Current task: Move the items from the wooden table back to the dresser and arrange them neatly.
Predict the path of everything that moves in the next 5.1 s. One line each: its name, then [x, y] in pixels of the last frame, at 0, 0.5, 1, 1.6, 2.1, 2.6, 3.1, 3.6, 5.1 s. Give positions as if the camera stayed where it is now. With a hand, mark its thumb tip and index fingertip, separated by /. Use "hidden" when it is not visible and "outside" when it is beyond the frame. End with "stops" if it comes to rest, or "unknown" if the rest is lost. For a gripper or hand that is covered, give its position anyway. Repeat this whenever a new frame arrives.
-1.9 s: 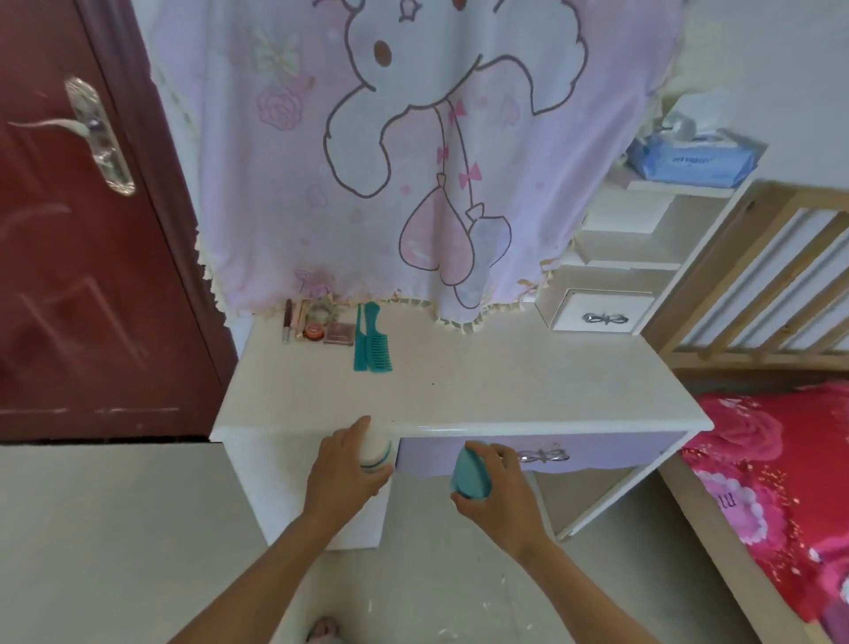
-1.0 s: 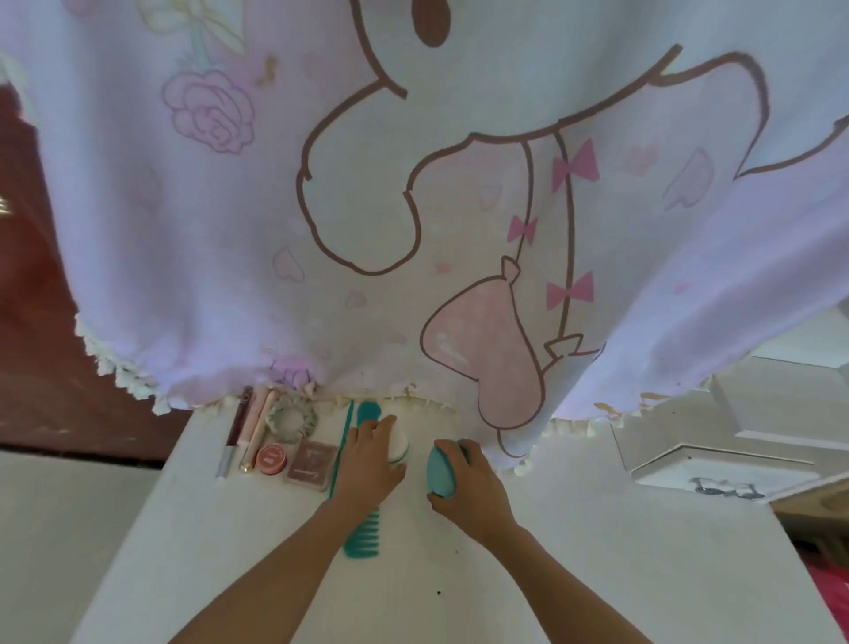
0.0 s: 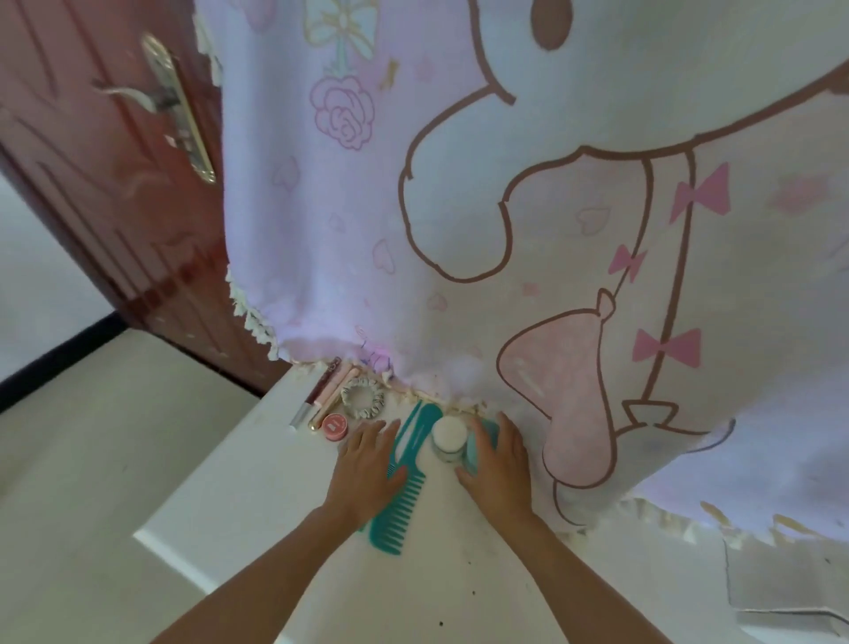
left hand: [412, 457]/[400, 408] [170, 578]/[149, 546] outside unknown
right hand: [456, 473]/[471, 416] [284, 554]/[270, 496] outside unknown

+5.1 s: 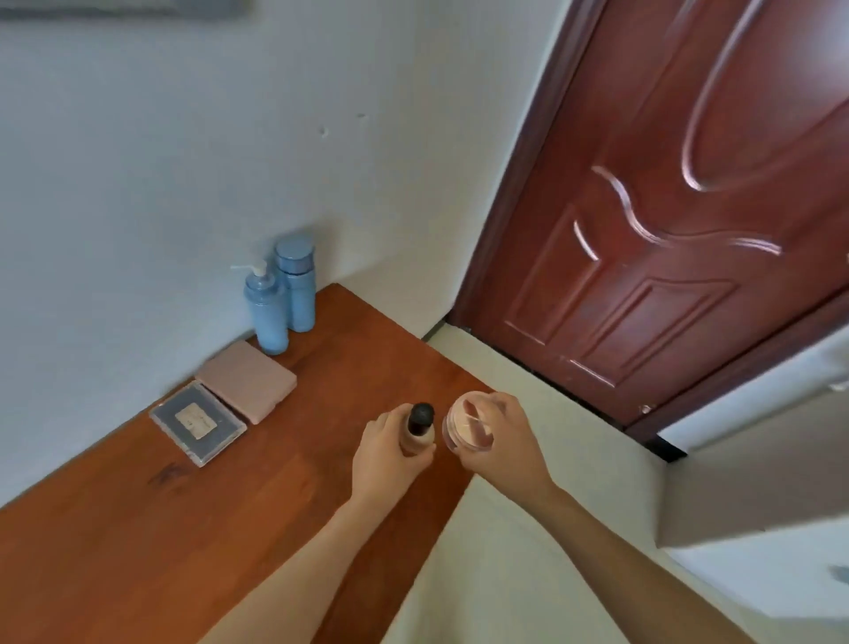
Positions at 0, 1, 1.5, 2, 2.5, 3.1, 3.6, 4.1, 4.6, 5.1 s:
foundation bottle with black cap: [418, 429] outside outside outside outside outside outside stops
round pink powder jar: [468, 422] outside outside outside outside outside outside outside outside outside
left hand: [433, 436]/[417, 400] outside outside outside outside outside outside outside outside outside
right hand: [452, 446]/[466, 397] outside outside outside outside outside outside outside outside outside

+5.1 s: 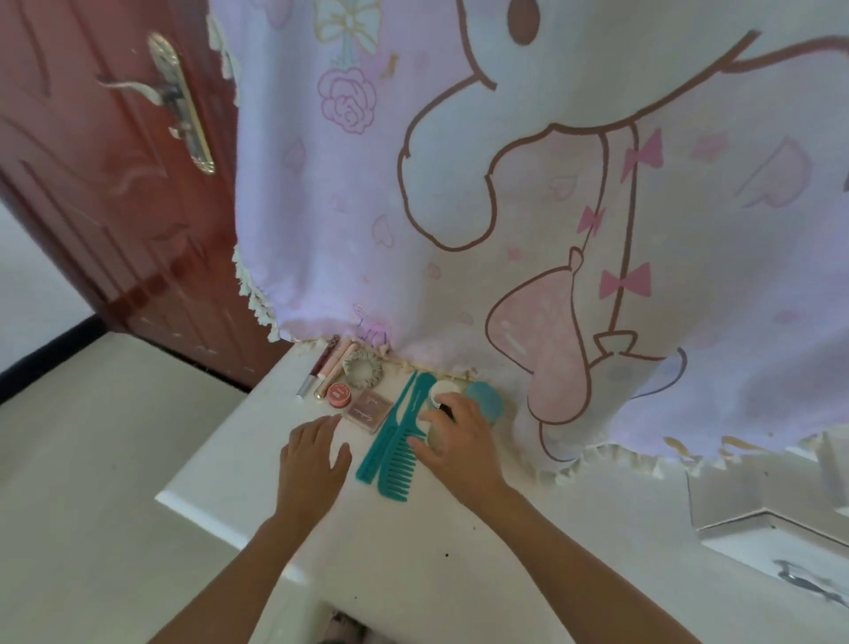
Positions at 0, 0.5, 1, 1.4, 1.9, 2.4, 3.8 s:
left hand: [345, 441]/[336, 414] [74, 583]/[48, 560] unknown
right hand: [411, 434]/[420, 424] [196, 552]/[212, 528] outside unknown

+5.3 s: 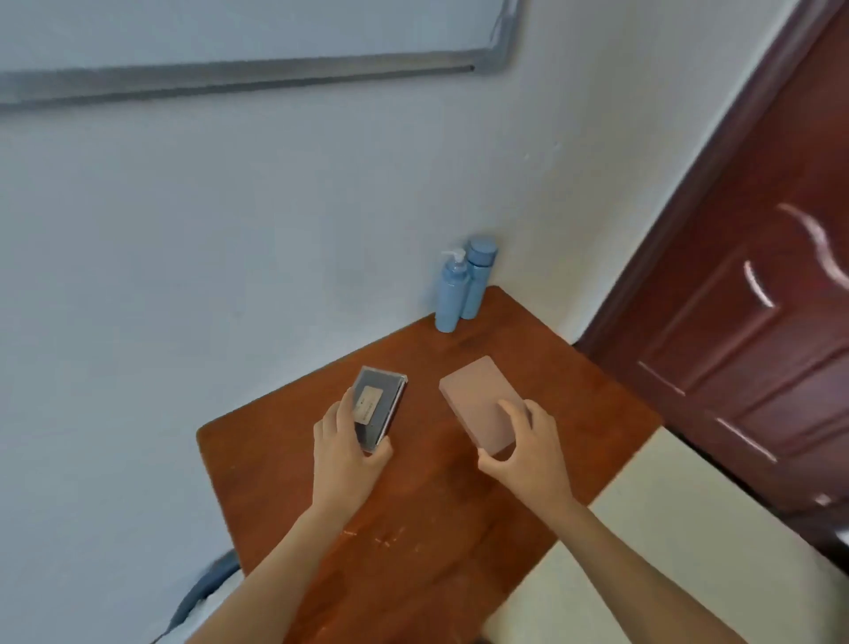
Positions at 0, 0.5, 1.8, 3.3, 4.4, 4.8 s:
dark compact with clear case: [374, 405] outside outside outside outside outside
pink-brown rectangular palette: [484, 402] outside hidden hidden outside outside
left hand: [389, 434]/[350, 382] outside unknown
right hand: [471, 446]/[496, 394] outside unknown

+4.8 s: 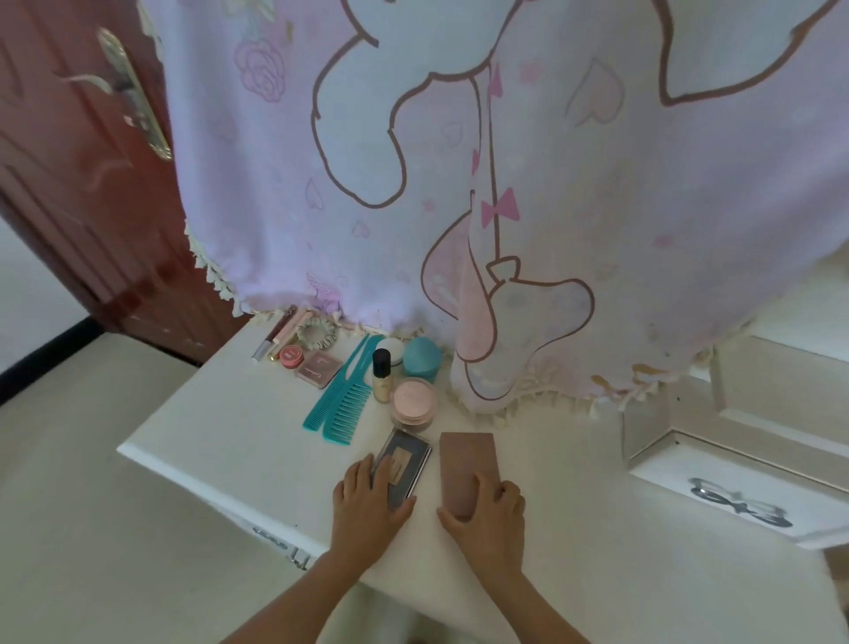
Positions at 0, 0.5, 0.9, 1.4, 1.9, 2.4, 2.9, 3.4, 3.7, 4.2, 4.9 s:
left hand: [413, 492]/[387, 472] [260, 529]/[227, 497] outside unknown
right hand: [437, 508]/[478, 475] [344, 496]/[359, 463] [164, 599]/[161, 540] unknown

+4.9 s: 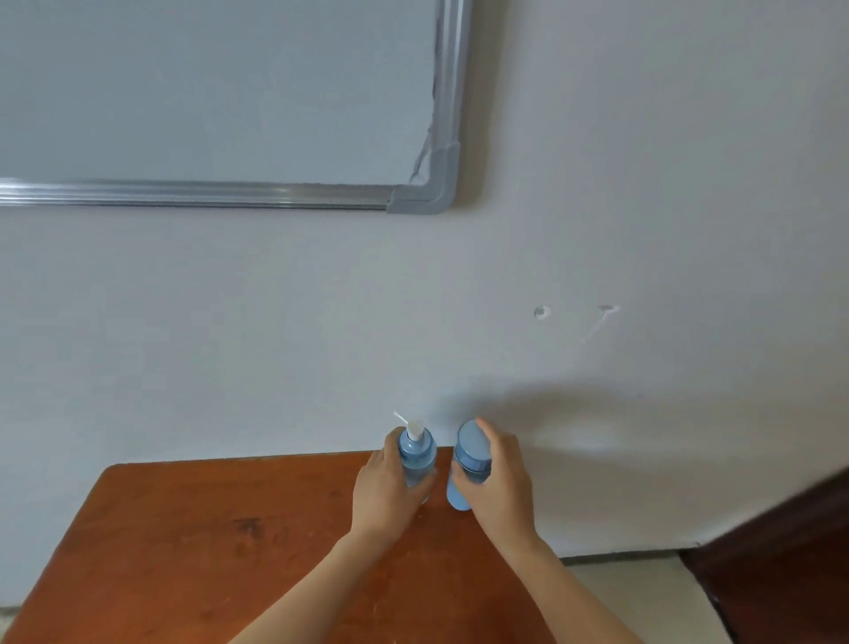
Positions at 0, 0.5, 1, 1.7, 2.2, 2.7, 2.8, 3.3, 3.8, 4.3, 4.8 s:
blue pump bottle: [417, 455] outside hidden hidden hidden hidden hidden hidden hidden hidden hidden
blue bottle with flat cap: [470, 461] outside hidden hidden hidden hidden hidden hidden hidden hidden hidden
left hand: [432, 463]/[405, 426] outside/[492, 628] unknown
right hand: [449, 465]/[472, 421] outside unknown

